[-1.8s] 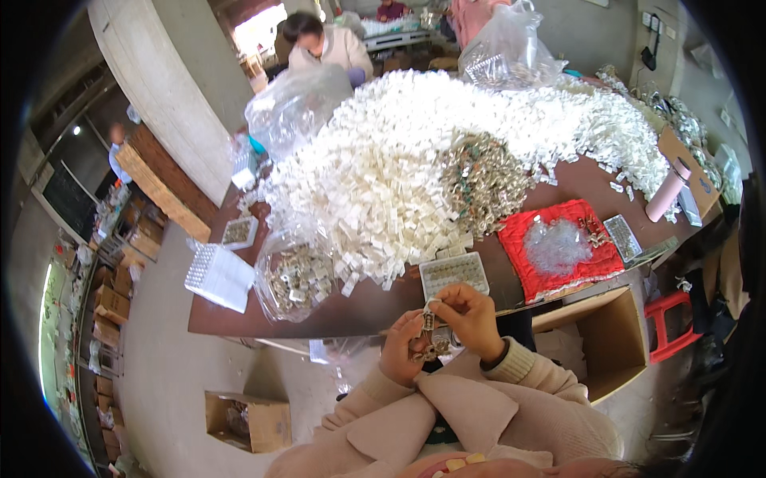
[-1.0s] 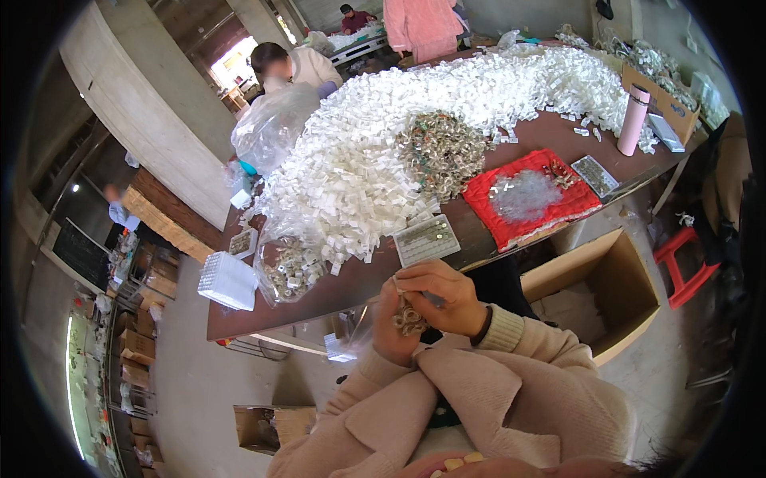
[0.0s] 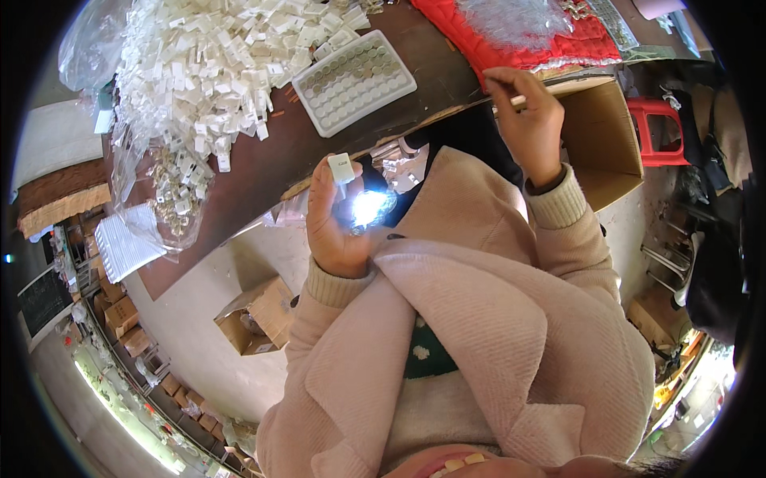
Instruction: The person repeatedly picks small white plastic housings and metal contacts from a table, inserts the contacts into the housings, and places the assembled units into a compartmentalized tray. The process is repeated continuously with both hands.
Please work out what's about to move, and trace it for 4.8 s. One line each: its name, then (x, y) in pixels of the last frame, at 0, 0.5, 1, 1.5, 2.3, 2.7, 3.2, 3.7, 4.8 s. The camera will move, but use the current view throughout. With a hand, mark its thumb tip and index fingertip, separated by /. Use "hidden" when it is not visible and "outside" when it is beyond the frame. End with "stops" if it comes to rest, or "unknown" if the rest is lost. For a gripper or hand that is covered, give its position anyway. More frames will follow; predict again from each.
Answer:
white battery housing with coiled LED wire: (353, 185) (358, 180) (376, 169) (375, 175) (377, 152) (382, 153) (355, 182) (344, 181) hidden
left hand: (316, 172)/(334, 161) (330, 168)/(344, 153) (359, 153)/(365, 144) (360, 160)/(363, 149) (359, 142)/(361, 130) (363, 148)/(362, 133) (334, 171)/(341, 157) (331, 175)/(328, 161) (241, 155)/(226, 152)
right hand: (492, 81)/(491, 71) (483, 32)/(466, 16) (496, 18)/(489, 7) (516, 14)/(515, 7) (514, 18)/(506, 9) (420, 97)/(393, 80) (373, 165)/(341, 153) (363, 154)/(346, 150) (356, 161)/(341, 150)

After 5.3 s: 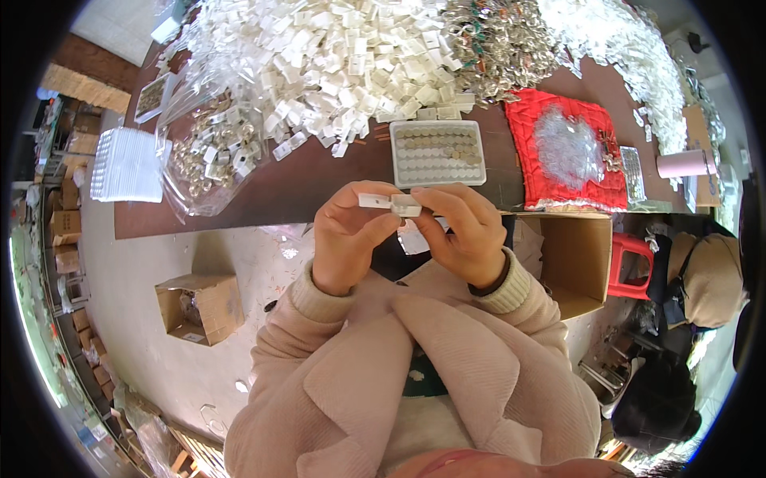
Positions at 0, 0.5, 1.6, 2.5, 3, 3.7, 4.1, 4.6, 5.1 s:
white hinged plastic battery housing: (391, 203) (370, 184) (423, 192) (398, 230) (390, 201) (392, 194) (382, 176) (383, 183) (386, 181)
coiled LED wire with metal contacts: hidden (485, 67) hidden (449, 211) (444, 213) (436, 215) (433, 216) (442, 202) (422, 223)
left hand: (394, 216)/(393, 191) (371, 192)/(377, 171) (423, 210)/(433, 180) (412, 226)/(412, 200) (397, 218)/(397, 179) (399, 217)/(381, 193) (390, 205)/(369, 189) (388, 206)/(369, 194) (375, 200)/(370, 189)
right hand: (413, 213)/(415, 191) (469, 67)/(486, 62) (452, 188)/(454, 181) (434, 209)/(436, 190) (435, 199)/(435, 185) (424, 217)/(424, 202) (408, 214)/(406, 195) (415, 204)/(423, 189) (410, 222)/(410, 195)

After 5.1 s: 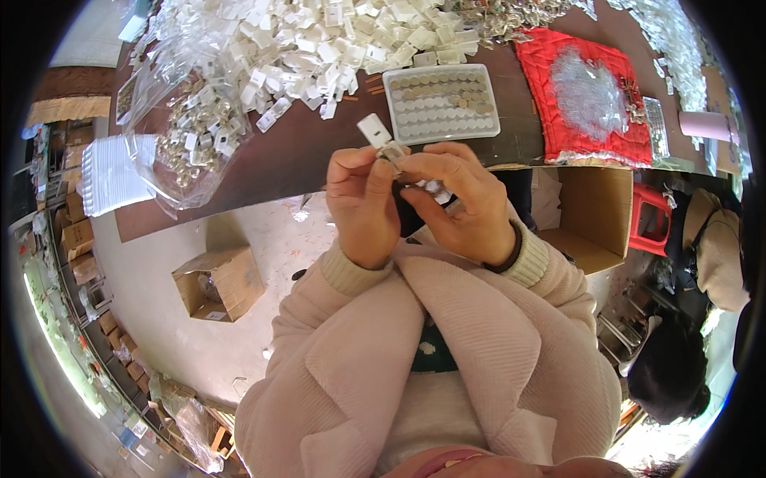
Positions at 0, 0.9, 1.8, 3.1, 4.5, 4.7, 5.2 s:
white hinged plastic battery housing: (383, 141) (413, 133) (427, 141) (419, 135) (420, 164) (418, 162) (430, 166)
coiled LED wire with metal contacts: (429, 186) (441, 180) (437, 192) (430, 188) (434, 205) (420, 200) (445, 197)
left hand: (372, 165)/(365, 153) (396, 150)/(401, 134) (405, 158)/(410, 141) (403, 149)/(407, 140) (393, 160)/(415, 145) (394, 156)/(415, 147) (402, 156)/(417, 155)
right hand: (416, 186)/(411, 157) (489, 110)/(486, 99) (453, 152)/(453, 134) (471, 114)/(466, 96) (435, 177)/(431, 162) (434, 179)/(430, 164) (468, 165)/(465, 140)

